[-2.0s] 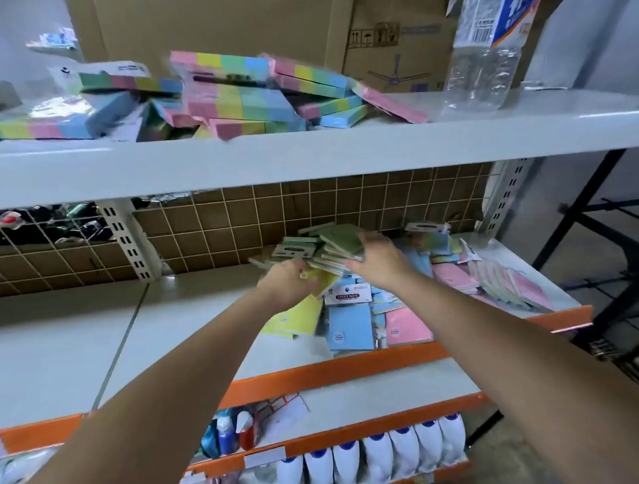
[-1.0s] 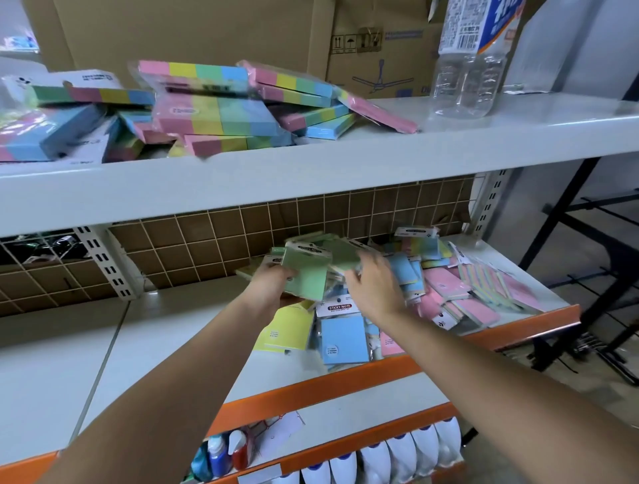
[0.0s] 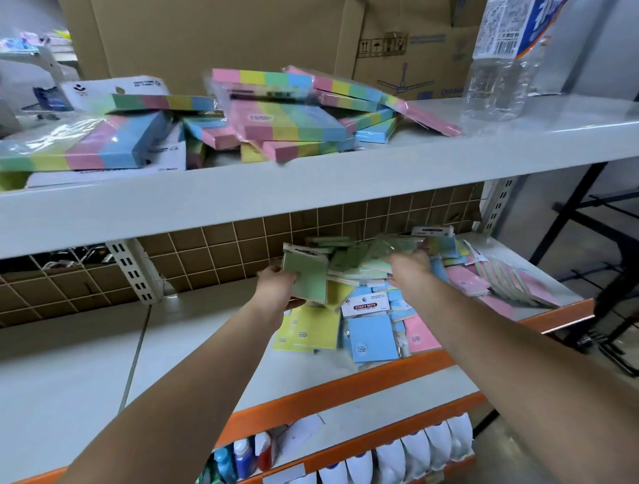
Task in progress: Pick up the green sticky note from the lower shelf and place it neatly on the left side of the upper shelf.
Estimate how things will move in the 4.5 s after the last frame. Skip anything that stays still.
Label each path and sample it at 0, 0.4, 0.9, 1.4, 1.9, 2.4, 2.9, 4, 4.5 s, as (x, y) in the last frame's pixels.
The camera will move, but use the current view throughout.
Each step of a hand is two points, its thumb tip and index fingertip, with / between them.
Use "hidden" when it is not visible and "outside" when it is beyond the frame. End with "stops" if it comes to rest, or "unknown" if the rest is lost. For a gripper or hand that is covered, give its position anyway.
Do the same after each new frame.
green sticky note packs: (307, 274) (328, 280) (275, 340) (183, 405) (105, 411) (73, 425) (71, 423) (97, 415) (97, 415)
left hand: (295, 276)/(290, 268) (292, 284)/(303, 282) (269, 336)/(264, 331) (160, 397)/(171, 388) (87, 406)/(79, 414) (58, 424)/(59, 424) (62, 418)/(39, 416) (176, 346)/(164, 336) (282, 272)/(273, 273)
right hand: (387, 258)/(396, 258) (353, 277)/(360, 270) (297, 334)/(307, 315) (215, 385)/(231, 366) (171, 391)/(198, 368) (146, 407)/(156, 392) (153, 402)/(167, 387) (215, 350)/(233, 334) (336, 273)/(337, 275)

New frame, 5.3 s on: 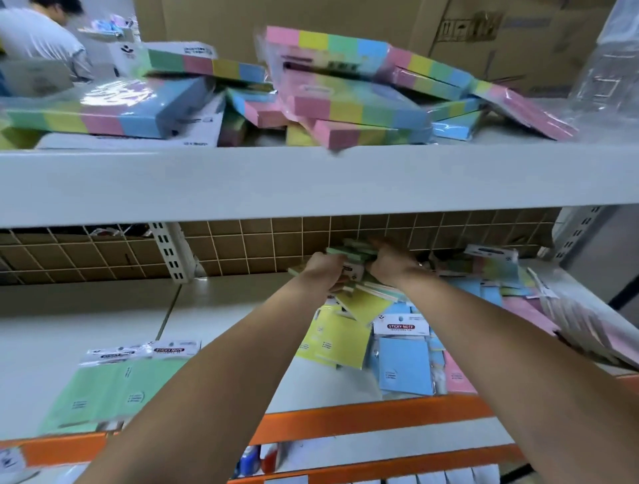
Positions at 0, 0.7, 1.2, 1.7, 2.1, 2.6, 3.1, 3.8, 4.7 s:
green sticky note packs: (351, 255) (356, 256) (354, 256) (337, 270) (324, 300) (310, 312) (296, 317) (194, 330) (98, 378)
green sticky note pack: hidden hidden hidden hidden (392, 280) (389, 281) (388, 280) (252, 309) (171, 378)
left hand: (344, 257)/(342, 265) (348, 265)/(354, 259) (344, 267)/(340, 264) (332, 294)/(332, 275) (318, 313)/(318, 299) (302, 326)/(294, 311) (287, 330)/(282, 315) (184, 340)/(181, 334) (97, 376)/(93, 376)
right hand: (364, 266)/(363, 239) (376, 275)/(360, 252) (385, 254)/(393, 248) (344, 279)/(372, 260) (342, 311)/(346, 302) (388, 285)/(424, 285) (404, 295)/(417, 291) (276, 316)/(278, 320) (192, 388)/(199, 370)

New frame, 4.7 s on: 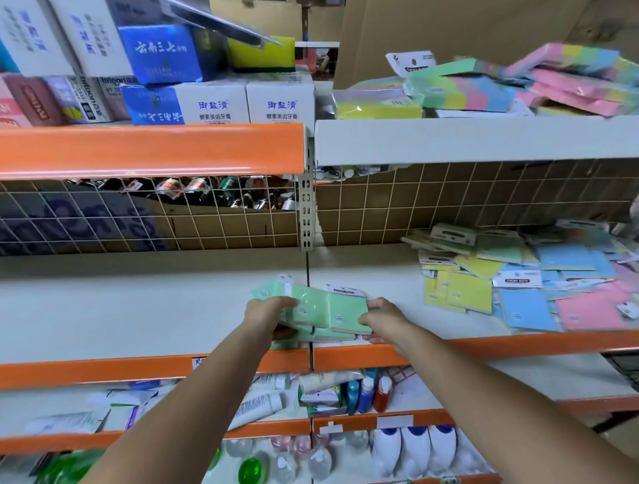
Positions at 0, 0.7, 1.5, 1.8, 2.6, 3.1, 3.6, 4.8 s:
green sticky note packs: (452, 239) (452, 239) (452, 239) (452, 239) (452, 239) (452, 239) (452, 239) (471, 240)
left hand: (299, 305)/(285, 308) (285, 320)/(274, 320) (257, 327)/(253, 322) (256, 325)/(253, 328) (283, 282)/(271, 271) (387, 274)/(376, 269) (462, 250)/(458, 251) (455, 231)/(432, 233)
right hand: (362, 319)/(360, 308) (357, 327)/(342, 305) (317, 332)/(324, 300) (318, 333)/(330, 299) (353, 317)/(354, 289) (425, 307)/(426, 284) (507, 259)/(514, 253) (494, 253)/(501, 248)

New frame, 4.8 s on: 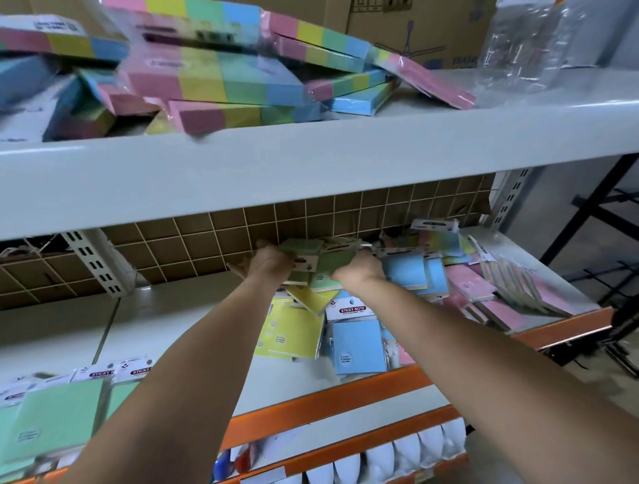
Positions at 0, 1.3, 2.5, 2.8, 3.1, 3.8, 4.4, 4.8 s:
green sticky note packs: (312, 259) (274, 282) (237, 307) (223, 311) (175, 318) (72, 386) (63, 394) (84, 398)
green sticky note pack: hidden hidden (291, 272) (283, 270) (224, 276) (98, 379) (109, 384) (135, 392)
left hand: (292, 251)/(272, 254) (229, 283)/(247, 283) (215, 314)/(212, 306) (201, 315)/(189, 311) (151, 323)/(143, 319) (7, 384)/(13, 385) outside (34, 397)/(16, 357)
right hand: (332, 274)/(346, 265) (288, 288)/(293, 274) (296, 289)/(315, 279) (289, 279)/(297, 280) (227, 284)/(239, 281) (89, 385)/(106, 376) (104, 392)/(124, 380) (140, 400)/(154, 398)

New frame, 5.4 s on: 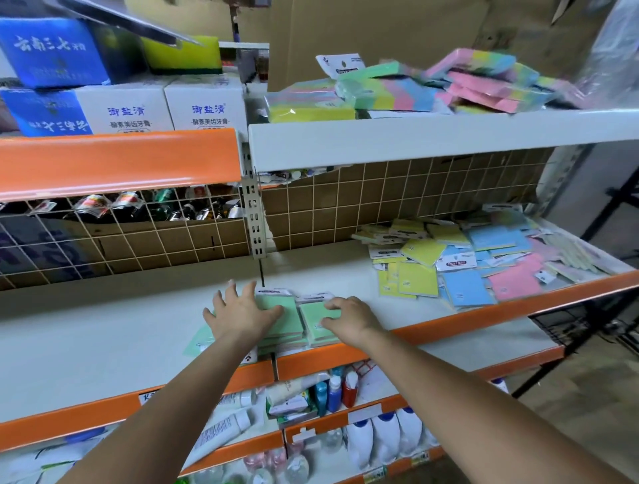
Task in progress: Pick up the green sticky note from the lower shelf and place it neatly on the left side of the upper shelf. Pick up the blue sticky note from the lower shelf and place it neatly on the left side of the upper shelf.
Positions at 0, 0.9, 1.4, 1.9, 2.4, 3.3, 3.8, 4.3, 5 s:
blue sticky note packs: (492, 237) (492, 237) (492, 237) (492, 237) (492, 234) (472, 230) (432, 243) (440, 248) (392, 268)
blue sticky note pack: hidden hidden hidden hidden hidden hidden (483, 230) (503, 215) (408, 264)
left hand: (280, 303)/(252, 278) (386, 268)/(361, 261) (457, 241)/(433, 243) (479, 237)/(466, 235) (481, 244)/(478, 241) (477, 233)/(463, 235) (434, 246)/(423, 247) (438, 251)/(428, 253) (385, 284)/(375, 282)
right hand: (323, 318)/(325, 303) (398, 276)/(394, 272) (466, 241)/(461, 241) (520, 227)/(529, 233) (504, 232)/(515, 240) (503, 222)/(502, 234) (475, 240)/(488, 239) (502, 225)/(506, 222) (407, 265)/(406, 265)

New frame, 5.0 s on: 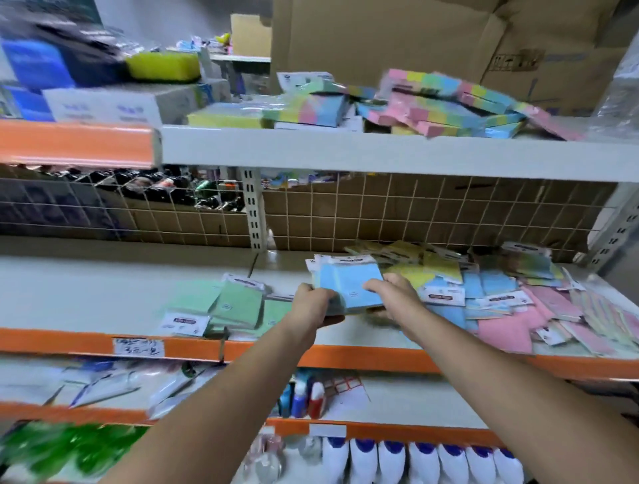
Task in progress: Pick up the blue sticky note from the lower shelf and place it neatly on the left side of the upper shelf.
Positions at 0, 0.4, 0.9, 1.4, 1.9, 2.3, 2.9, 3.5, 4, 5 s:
blue sticky note packs: (344, 282) (217, 287) (114, 297) (94, 302) (72, 304) (80, 308) (74, 312) (64, 306) (64, 306) hidden
blue sticky note pack: (357, 281) (230, 288) (129, 295) (119, 301) (99, 305) (108, 308) (87, 312) (90, 316) (90, 316) hidden
left hand: (334, 296)/(326, 293) (203, 304)/(198, 301) (79, 304)/(84, 306) (67, 310)/(67, 304) (51, 306)/(46, 308) (54, 307)/(42, 304) (43, 319)/(53, 297) (102, 273)/(109, 266) (245, 276)/(246, 281) (426, 296)/(430, 307)
right hand: (363, 283)/(366, 284) (236, 290)/(247, 285) (137, 301)/(156, 294) (112, 313)/(127, 305) (108, 313)/(137, 282) (111, 313)/(142, 290) (86, 320)/(113, 298) (112, 296)/(111, 289) (258, 295)/(253, 286) (442, 325)/(463, 321)

